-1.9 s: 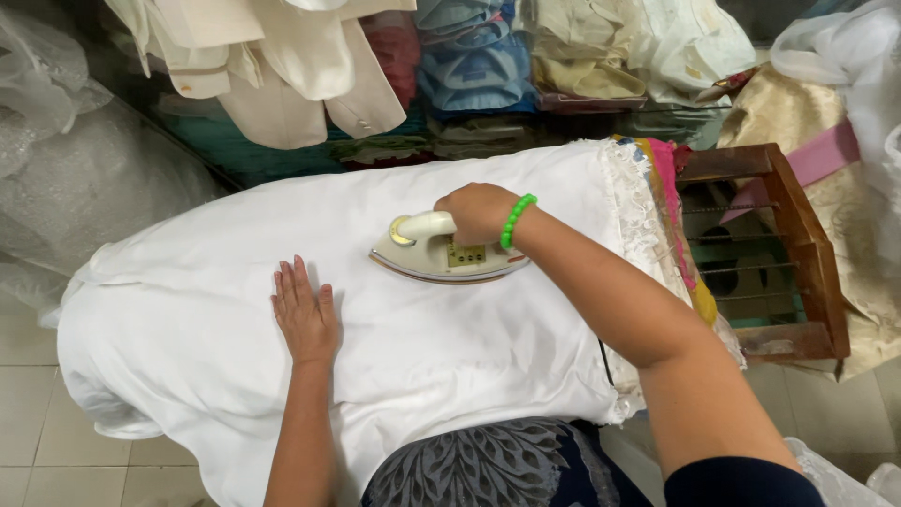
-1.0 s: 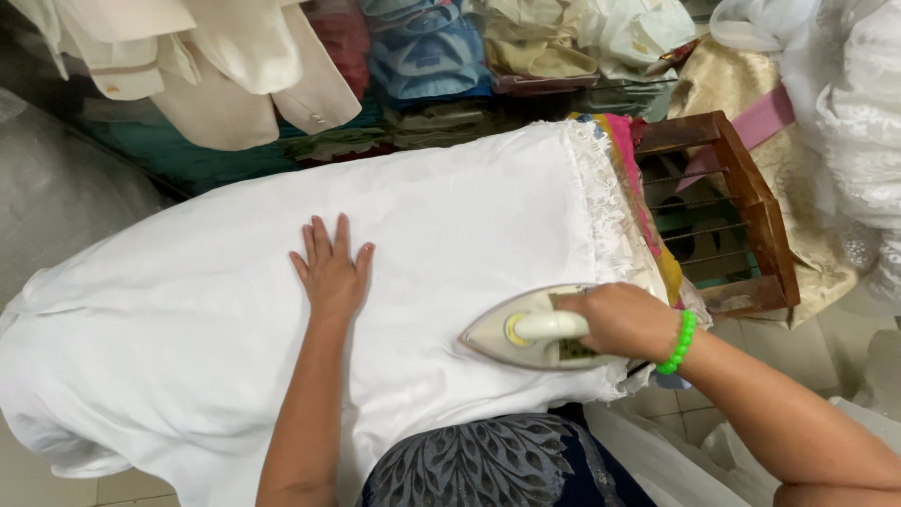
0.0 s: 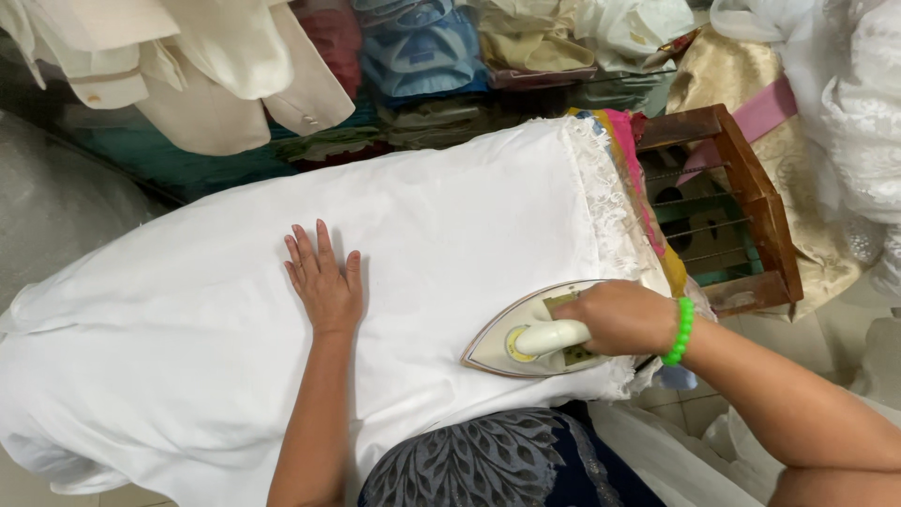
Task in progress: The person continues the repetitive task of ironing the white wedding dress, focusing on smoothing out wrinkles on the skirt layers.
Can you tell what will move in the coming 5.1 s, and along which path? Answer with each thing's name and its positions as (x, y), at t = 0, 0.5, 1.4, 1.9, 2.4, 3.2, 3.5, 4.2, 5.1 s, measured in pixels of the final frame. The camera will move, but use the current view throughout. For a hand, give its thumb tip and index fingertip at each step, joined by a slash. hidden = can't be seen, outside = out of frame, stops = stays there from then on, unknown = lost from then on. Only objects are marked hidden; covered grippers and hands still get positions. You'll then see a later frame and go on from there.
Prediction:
cream electric iron: (542, 335) (541, 153) (664, 256) (721, 206) (713, 213) stops
white wedding dress: (366, 296) (366, 296) (366, 296) (366, 296) (366, 296) (362, 327) (362, 321) (368, 309) (324, 310)
left hand: (356, 260)/(320, 232) (345, 261)/(308, 235) (366, 271)/(333, 244) (382, 335)/(354, 301) (381, 334)/(353, 308) (377, 336)/(351, 310) (373, 335)/(350, 311) (380, 342)/(354, 312) (401, 370)/(383, 333)
right hand: (591, 348)/(554, 332) (567, 138)/(559, 131) (705, 263)/(691, 242) (734, 199)/(754, 193) (557, 264)/(577, 233) (551, 324)/(554, 260) (610, 276)/(613, 254) (568, 359)/(584, 291) (533, 275)/(549, 233)

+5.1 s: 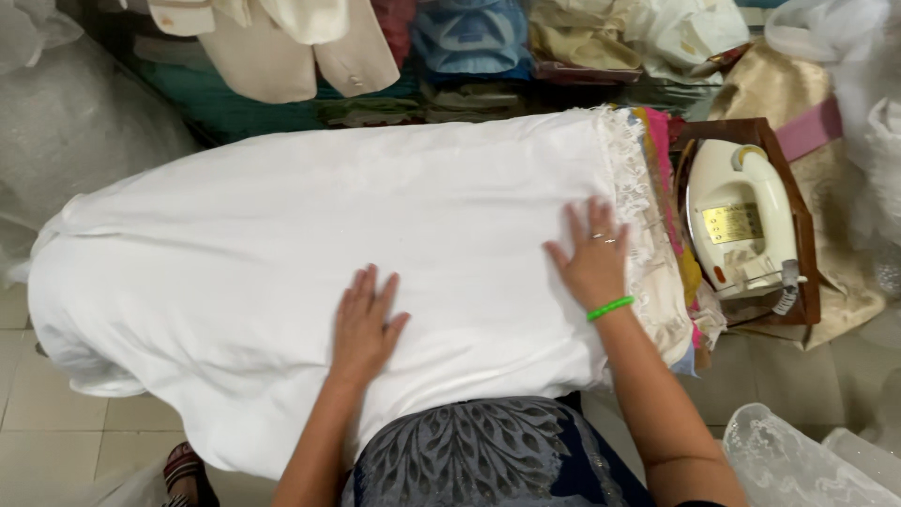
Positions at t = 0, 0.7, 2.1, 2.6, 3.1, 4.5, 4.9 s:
white wedding dress: (345, 253) (330, 268) (346, 220) (336, 235) (330, 253) (326, 286) (342, 298)
left hand: (408, 323)/(396, 285) (126, 312)/(74, 363) unknown
right hand: (550, 253)/(572, 215) (577, 214)/(626, 178) (576, 200)/(627, 167) (578, 202)/(625, 169) (578, 203)/(635, 178) (681, 311)/(691, 317) (704, 383)/(718, 385)

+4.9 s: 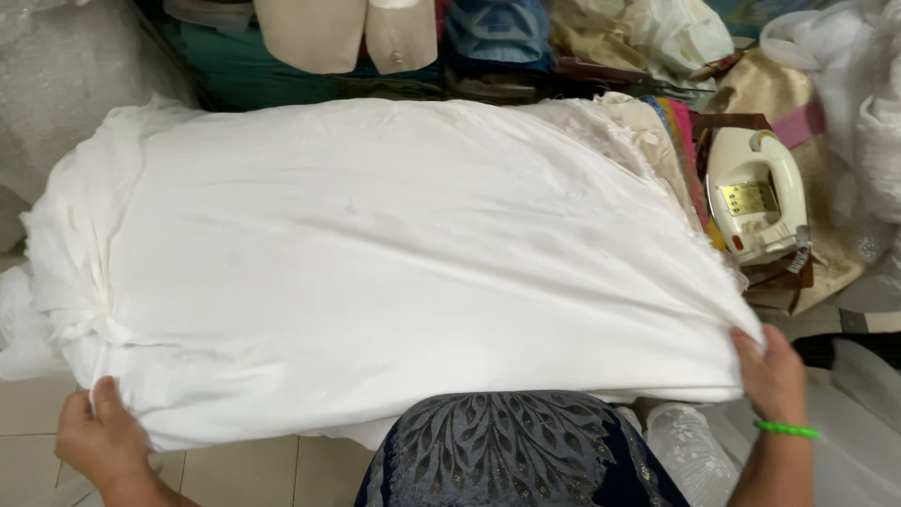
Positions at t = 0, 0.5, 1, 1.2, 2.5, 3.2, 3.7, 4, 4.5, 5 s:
white wedding dress: (387, 268) (417, 232) (431, 215) (431, 215) (438, 206) (455, 183) (471, 181) (471, 177) (484, 171) (465, 185)
left hand: (106, 383)/(114, 408) (458, 322)/(450, 258) (495, 330)/(503, 276) (498, 330)/(506, 276) (499, 327)/(507, 270) (503, 319)/(509, 265) stops
right hand: (737, 338)/(744, 341) (703, 344)/(711, 341) (747, 292)/(763, 290) (690, 176)/(705, 168) (538, 108)/(545, 109) (635, 62)/(637, 76) (615, 63)/(623, 70) (625, 50)/(638, 60) (629, 60)/(641, 62) (647, 92)/(645, 85)

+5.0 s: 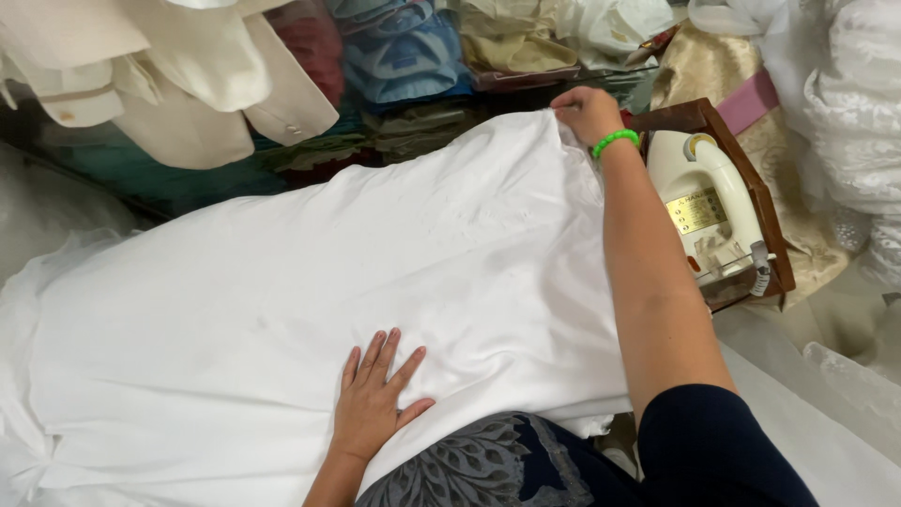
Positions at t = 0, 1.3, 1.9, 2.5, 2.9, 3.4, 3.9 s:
white wedding dress: (338, 303) (343, 316) (318, 338) (344, 330) (346, 346) (329, 348) (327, 350)
left hand: (436, 406)/(424, 357) (431, 411)/(423, 366) (414, 409)/(418, 398) (421, 400)/(421, 394) stops
right hand: (551, 121)/(549, 112) (557, 163)/(575, 159) (602, 247)/(609, 209) (629, 280)/(637, 254) (603, 239)/(633, 204) (603, 209)/(609, 178) (632, 191)/(653, 154)

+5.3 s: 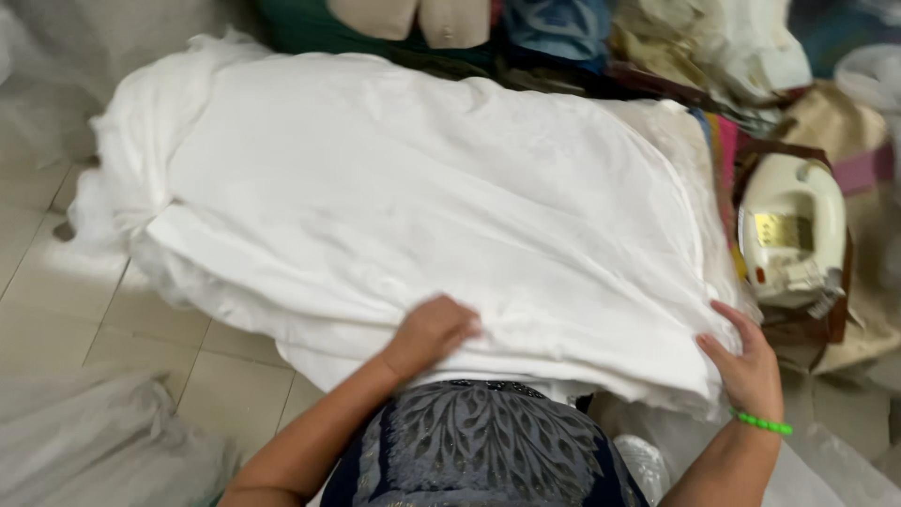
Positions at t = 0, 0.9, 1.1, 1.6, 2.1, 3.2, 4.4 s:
white wedding dress: (408, 225) (418, 229) (414, 218) (424, 193) (417, 189) (426, 197) (433, 196)
left hand: (472, 329)/(471, 316) (213, 319)/(219, 324) (235, 288)/(196, 290) (423, 242)/(407, 202) (428, 242)/(411, 202) (429, 242)/(407, 201) (427, 241)/(404, 199)
right hand: (704, 345)/(716, 313) (719, 359)/(738, 328) (711, 353)/(725, 325) (803, 297)/(813, 281) (576, 89)/(583, 94) (610, 96)/(618, 94) (674, 115)/(684, 87)

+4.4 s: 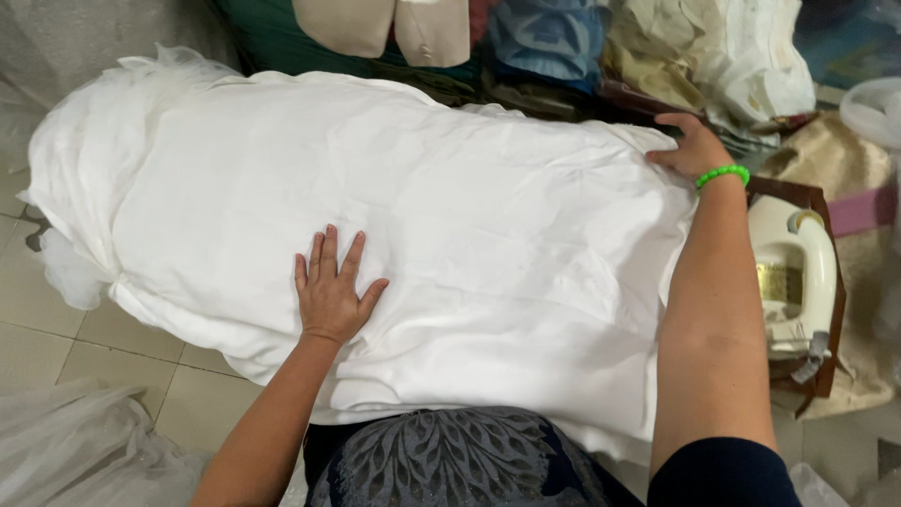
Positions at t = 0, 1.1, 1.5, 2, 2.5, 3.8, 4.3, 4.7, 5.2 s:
cream electric iron: (791, 279) (791, 279) (791, 279) (791, 279) (791, 279) (791, 279) (766, 270) (764, 267) (775, 279)
white wedding dress: (387, 246) (386, 248) (387, 247) (384, 244) (387, 241) (399, 247) (416, 255) stops
left hand: (386, 288)/(361, 244) (384, 290)/(356, 245) (388, 292)/(360, 245) (392, 294)/(365, 251) (390, 293)/(367, 249) (411, 337)/(427, 326) stops
right hand: (651, 152)/(662, 122) (667, 359)/(695, 313) (690, 361)/(721, 333) (681, 209)/(701, 197) (602, 183)/(625, 157) (719, 316)/(732, 305) (791, 264)/(823, 218) (797, 262)/(824, 239) (794, 279)/(818, 284)

